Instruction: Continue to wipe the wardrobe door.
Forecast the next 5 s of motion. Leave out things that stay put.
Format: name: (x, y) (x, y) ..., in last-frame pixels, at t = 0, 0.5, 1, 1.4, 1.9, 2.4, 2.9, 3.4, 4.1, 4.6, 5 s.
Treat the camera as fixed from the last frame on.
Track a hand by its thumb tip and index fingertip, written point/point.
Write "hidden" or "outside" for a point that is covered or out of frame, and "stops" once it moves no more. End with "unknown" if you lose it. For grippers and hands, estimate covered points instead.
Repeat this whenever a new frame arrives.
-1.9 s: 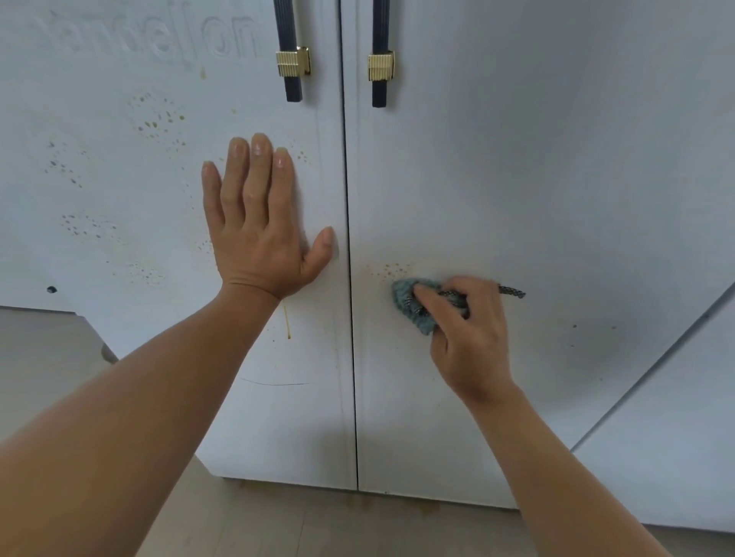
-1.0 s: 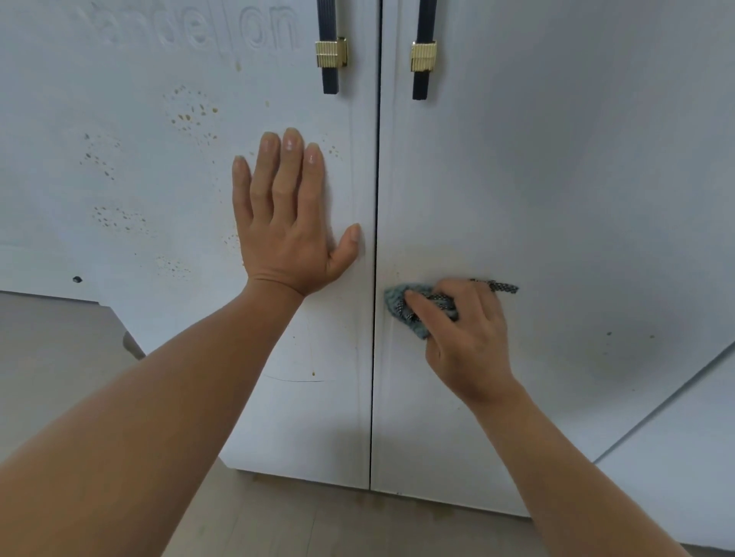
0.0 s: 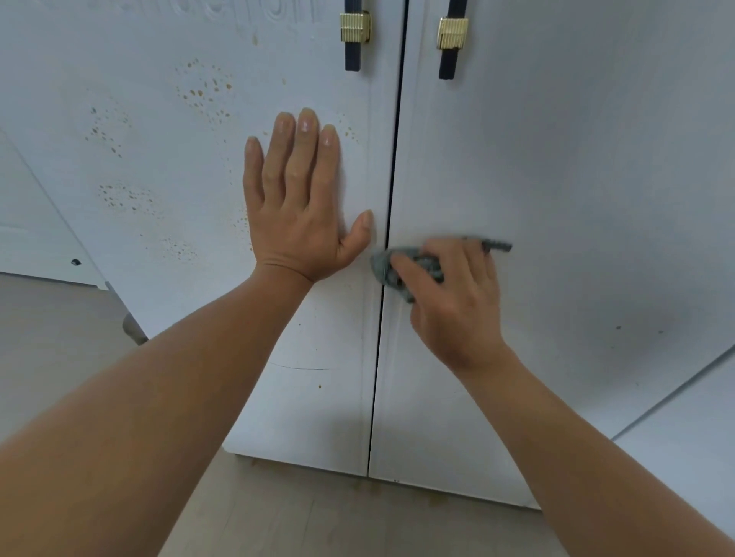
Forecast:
blue-green cleaning cloth: (404, 270) (395, 278) (395, 300) (402, 296) (514, 310) (464, 345) (470, 352) (553, 346) (632, 325) (622, 342) (627, 342)
left hand: (355, 195)/(310, 125) (354, 197)/(309, 127) (355, 196)/(310, 127) (355, 197)/(309, 128) (341, 249)/(289, 188) (384, 340)/(329, 283) (387, 341)/(331, 282) (391, 343)/(332, 280) (392, 339)/(330, 281) (400, 341)/(327, 286) (400, 342)/(326, 286)
right hand: (420, 255)/(409, 249) (408, 263)/(398, 260) (404, 286)/(394, 285) (416, 283)/(402, 281) (558, 313)/(524, 294) (469, 337)/(460, 335) (493, 342)/(474, 339) (575, 340)/(558, 336) (659, 336)/(637, 318) (650, 355)/(627, 337) (664, 357)/(642, 335)

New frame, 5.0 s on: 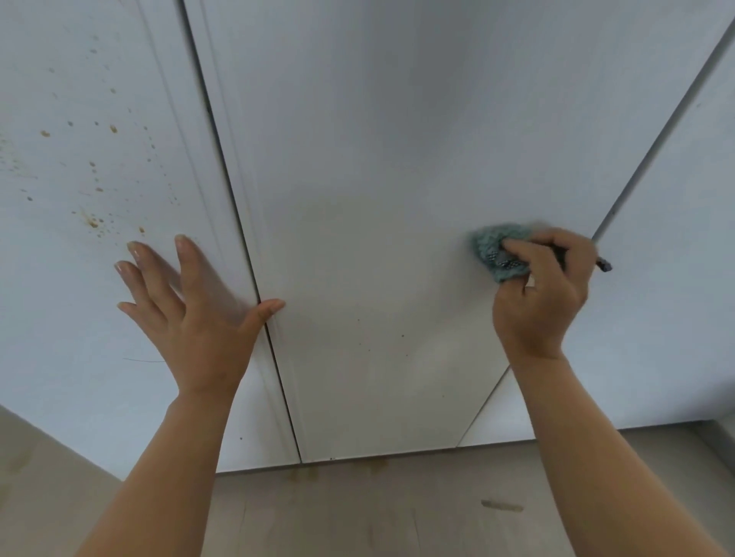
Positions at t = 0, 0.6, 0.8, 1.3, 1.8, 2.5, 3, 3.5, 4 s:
blue-green cleaning cloth: (505, 250) (565, 254) (512, 310) (495, 312) (556, 263) (467, 232) (289, 291) (274, 310) (316, 324)
left hand: (284, 296)/(177, 243) (284, 298)/(174, 243) (285, 296)/(174, 244) (284, 298)/(177, 244) (297, 318)/(271, 234) (274, 330)/(199, 248) (248, 332)/(183, 251) (248, 329)/(183, 252) (270, 345)/(157, 294)
right hand: (537, 259)/(516, 239) (568, 284)/(567, 248) (518, 335)/(520, 302) (500, 332)/(503, 307) (554, 299)/(563, 256) (474, 255)/(473, 219) (318, 279)/(305, 263) (292, 291)/(281, 286) (343, 310)/(325, 306)

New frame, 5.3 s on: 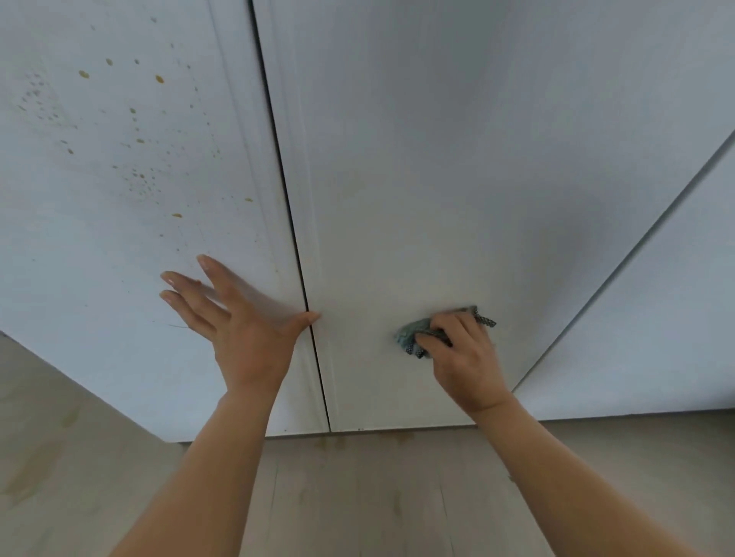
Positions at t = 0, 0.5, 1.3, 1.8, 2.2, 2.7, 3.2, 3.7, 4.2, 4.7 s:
blue-green cleaning cloth: (423, 335) (416, 341) (481, 313) (560, 317) (561, 322) (508, 328) (412, 336) (331, 378) (347, 372) (493, 373)
left hand: (330, 312)/(203, 261) (329, 315)/(200, 269) (331, 311)/(206, 266) (327, 314)/(202, 269) (329, 308)/(206, 269) (328, 311)/(216, 264) (324, 310)/(202, 261) (324, 311)/(203, 261) (321, 316)/(256, 264) (415, 332)/(424, 318)
right hand: (443, 331)/(426, 329) (444, 330)/(427, 326) (515, 309)/(493, 305) (554, 326)/(569, 311) (551, 336)/(559, 324) (490, 344)/(508, 328) (413, 358)/(412, 332) (342, 379)/(332, 374) (360, 384)/(348, 362) (488, 375)/(502, 367)

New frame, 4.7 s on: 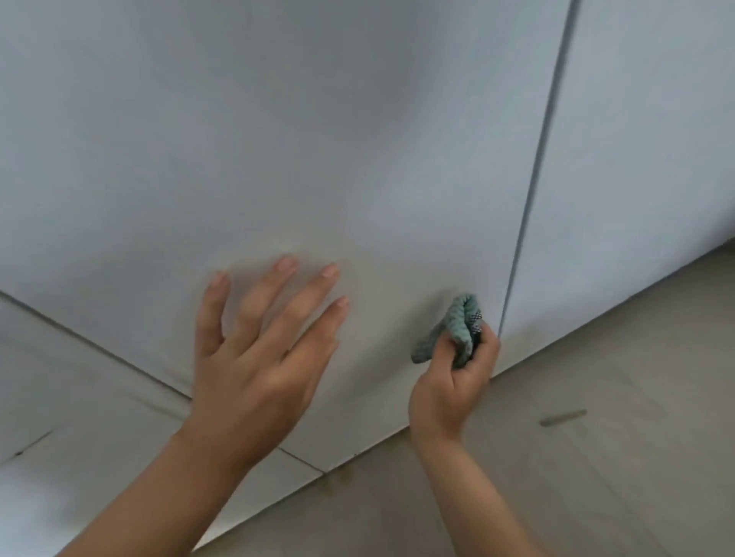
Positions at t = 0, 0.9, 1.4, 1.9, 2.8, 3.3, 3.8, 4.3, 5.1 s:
blue-green cleaning cloth: (457, 328) (463, 370) (442, 376) (473, 391) (487, 372) (482, 365) (454, 359) (368, 371) (293, 408)
left hand: (323, 325)/(326, 301) (178, 389)/(52, 357) (178, 382)/(63, 358) (174, 381)/(53, 360) (172, 383)/(56, 362) (171, 382)/(57, 362) stops
right hand: (451, 334)/(466, 315) (465, 372)/(476, 356) (442, 377)/(455, 362) (476, 398)/(489, 382) (474, 376)/(485, 367) (469, 366)/(477, 356) (446, 374)/(455, 355) (379, 384)/(374, 358) (314, 398)/(295, 391)

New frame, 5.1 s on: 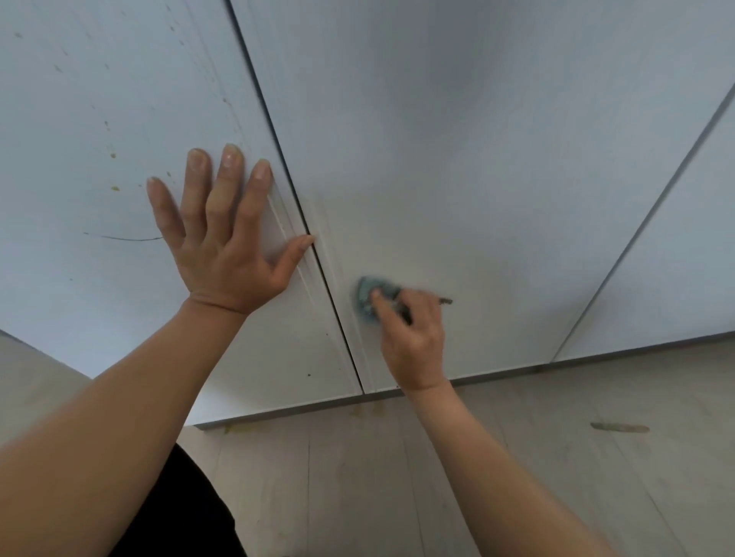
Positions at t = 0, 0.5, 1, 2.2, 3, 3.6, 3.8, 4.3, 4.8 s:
blue-green cleaning cloth: (378, 299) (369, 343) (576, 332) (472, 338) (450, 322) (364, 367) (354, 348) (480, 358) (512, 365)
left hand: (299, 224)/(240, 155) (300, 227)/(236, 159) (293, 234)/(216, 177) (296, 231)/(222, 178) stops
right hand: (398, 297)/(384, 283) (383, 340)/(365, 334) (566, 350)/(580, 327) (472, 360)/(480, 331) (443, 340)/(453, 314) (375, 379)/(366, 359) (371, 362)/(355, 342) (476, 369)/(481, 352) (503, 376)/(508, 367)

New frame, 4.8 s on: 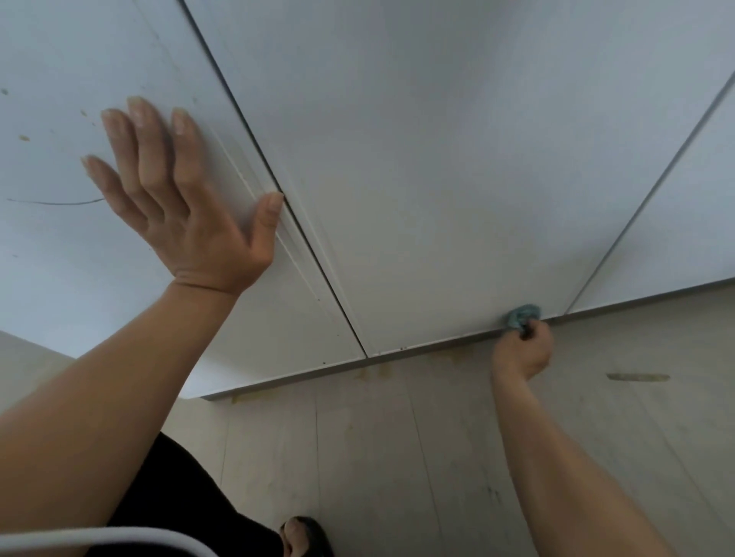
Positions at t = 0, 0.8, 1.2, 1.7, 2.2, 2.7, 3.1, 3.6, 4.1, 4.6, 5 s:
blue-green cleaning cloth: (523, 319) (487, 327) (424, 344) (383, 354) (377, 357) (497, 318) (361, 322) (371, 345) (526, 336) (468, 352) (428, 357)
left hand: (262, 180)/(161, 119) (264, 178)/(163, 117) (264, 179)/(163, 117) (265, 182)/(168, 117) (266, 182)/(169, 118) (263, 181)/(169, 118) (261, 181)/(170, 120) (279, 268)/(260, 201) (282, 289)/(256, 228) stops
right hand: (513, 332)/(518, 322) (481, 338)/(486, 326) (419, 356)/(419, 343) (379, 369)/(375, 354) (378, 367)/(373, 354) (486, 333)/(495, 320) (367, 340)/(366, 311) (385, 356)/(374, 339) (525, 355)/(530, 348) (478, 372)/(480, 356) (426, 376)/(431, 366)

